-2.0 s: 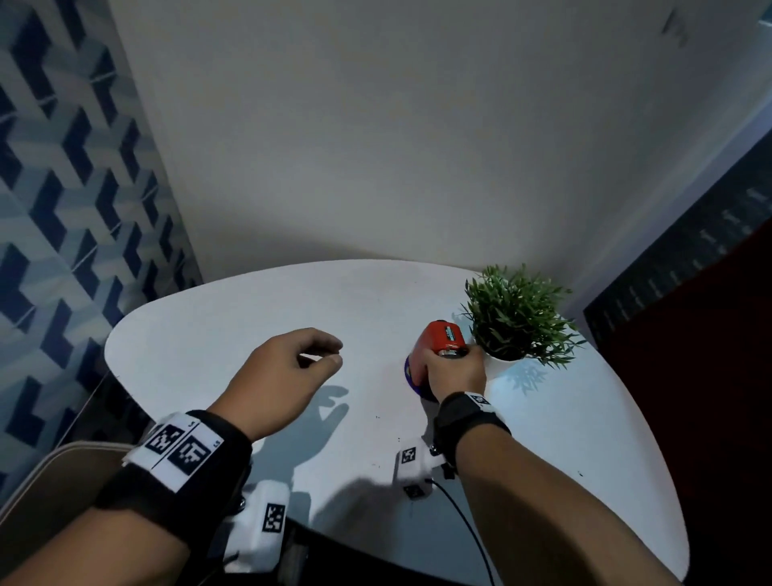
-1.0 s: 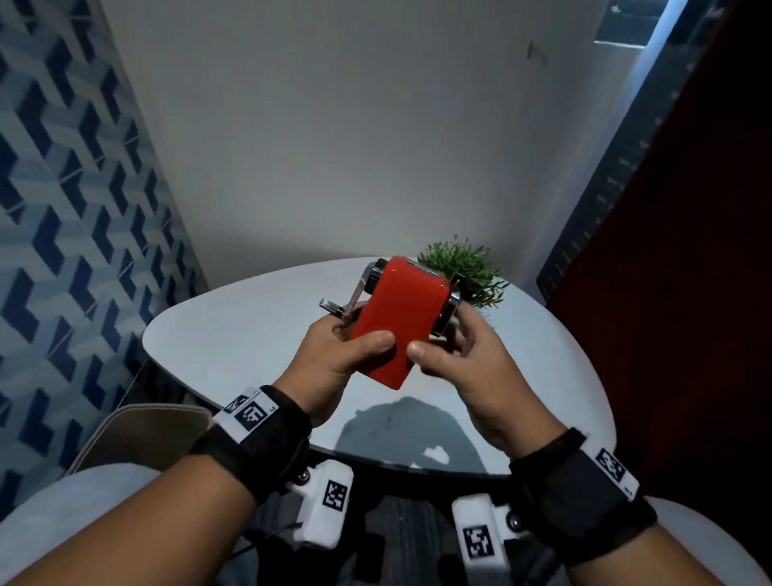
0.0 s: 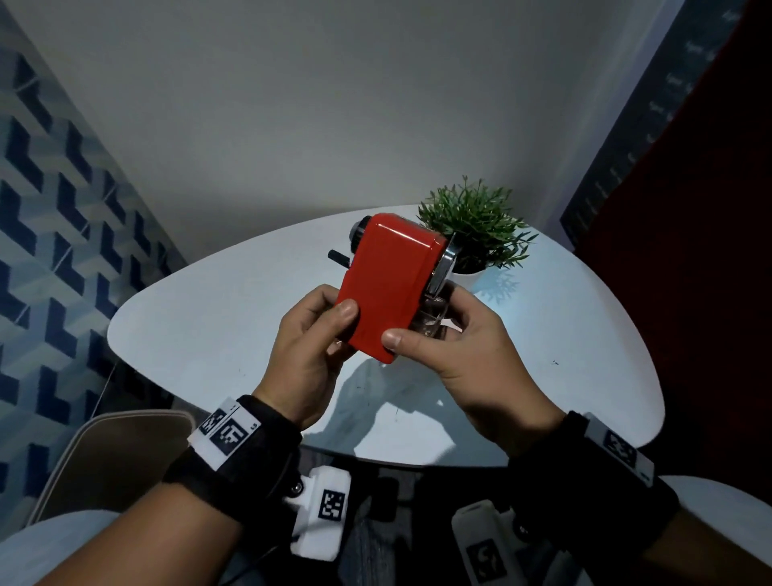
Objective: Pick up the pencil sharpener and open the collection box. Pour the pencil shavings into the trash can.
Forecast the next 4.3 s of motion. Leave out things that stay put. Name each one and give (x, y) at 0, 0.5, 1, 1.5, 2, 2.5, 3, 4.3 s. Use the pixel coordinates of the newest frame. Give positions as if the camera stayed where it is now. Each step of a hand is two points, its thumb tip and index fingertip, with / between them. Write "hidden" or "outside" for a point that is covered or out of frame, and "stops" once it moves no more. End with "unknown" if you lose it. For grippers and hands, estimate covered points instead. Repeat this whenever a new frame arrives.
red pencil sharpener: (390, 284) (345, 299) (330, 297) (292, 293) (309, 316) (326, 332) (371, 341) (363, 373)
clear plastic collection box: (429, 317) (387, 339) (374, 345) (408, 363) (424, 423) (423, 431) (423, 431) (434, 420)
left hand: (363, 304)/(358, 309) (334, 293)/(354, 287) (321, 291)/(340, 286) (276, 286)/(303, 272) (294, 315)/(320, 298) (308, 329)/(336, 308) (371, 349)/(363, 341) (368, 396)/(351, 350)
right hand: (386, 348)/(401, 296) (376, 367)/(391, 311) (379, 370)/(398, 316) (425, 386)/(438, 342) (436, 445)/(451, 413) (408, 435)/(435, 374) (361, 393)/(381, 335) (443, 455)/(459, 398)

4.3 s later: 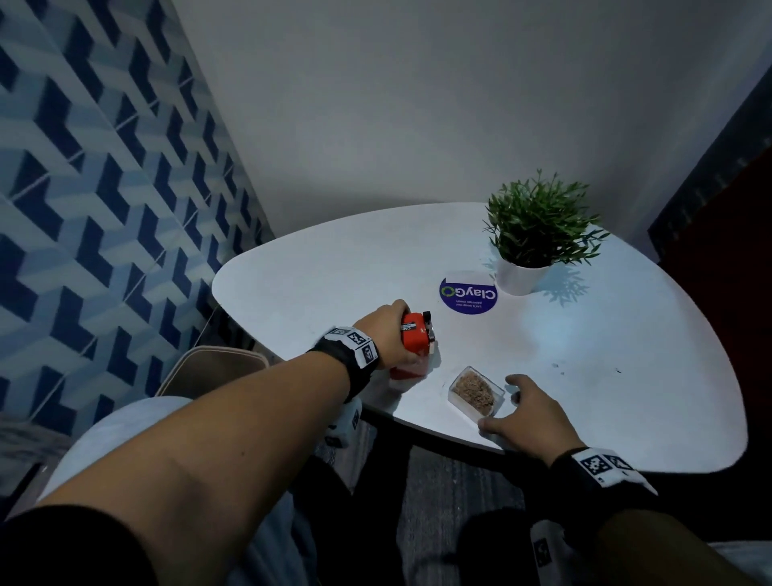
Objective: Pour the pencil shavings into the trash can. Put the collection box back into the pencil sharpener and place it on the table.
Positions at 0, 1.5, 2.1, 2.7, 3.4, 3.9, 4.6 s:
clear plastic collection box: (475, 395) hidden hidden hidden hidden (150, 343) (496, 306)

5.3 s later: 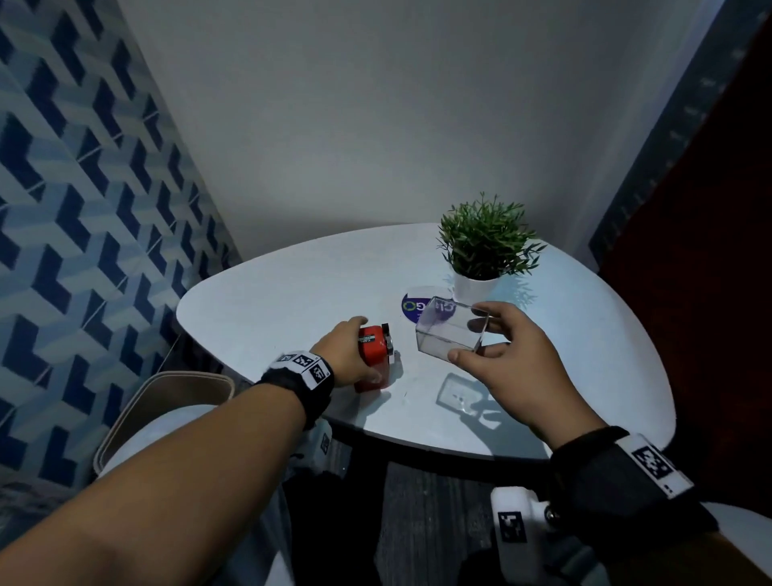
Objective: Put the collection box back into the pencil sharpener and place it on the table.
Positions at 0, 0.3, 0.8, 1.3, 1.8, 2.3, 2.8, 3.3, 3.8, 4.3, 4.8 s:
red pencil sharpener: (373, 353) (375, 353) (383, 317) (380, 344) (381, 345) (389, 338) (392, 355) (388, 362) hidden hidden hidden
clear plastic collection box: (450, 330) (450, 337) (455, 327) (438, 356) (434, 358) (435, 356) (425, 368) hidden hidden hidden hidden
left hand: (379, 381)/(367, 323) (372, 373)/(368, 335) (374, 348)/(376, 294) (369, 372)/(380, 313) (374, 370)/(382, 315) (390, 361)/(389, 307) (388, 377)/(397, 315) (331, 410)/(347, 343) unknown
right hand: (451, 353)/(470, 306) (455, 357)/(470, 314) (453, 348)/(477, 309) (437, 385)/(443, 333) (424, 384)/(433, 331) (391, 383)/(432, 308) (405, 395)/(412, 320) (387, 394)/(400, 342) unknown

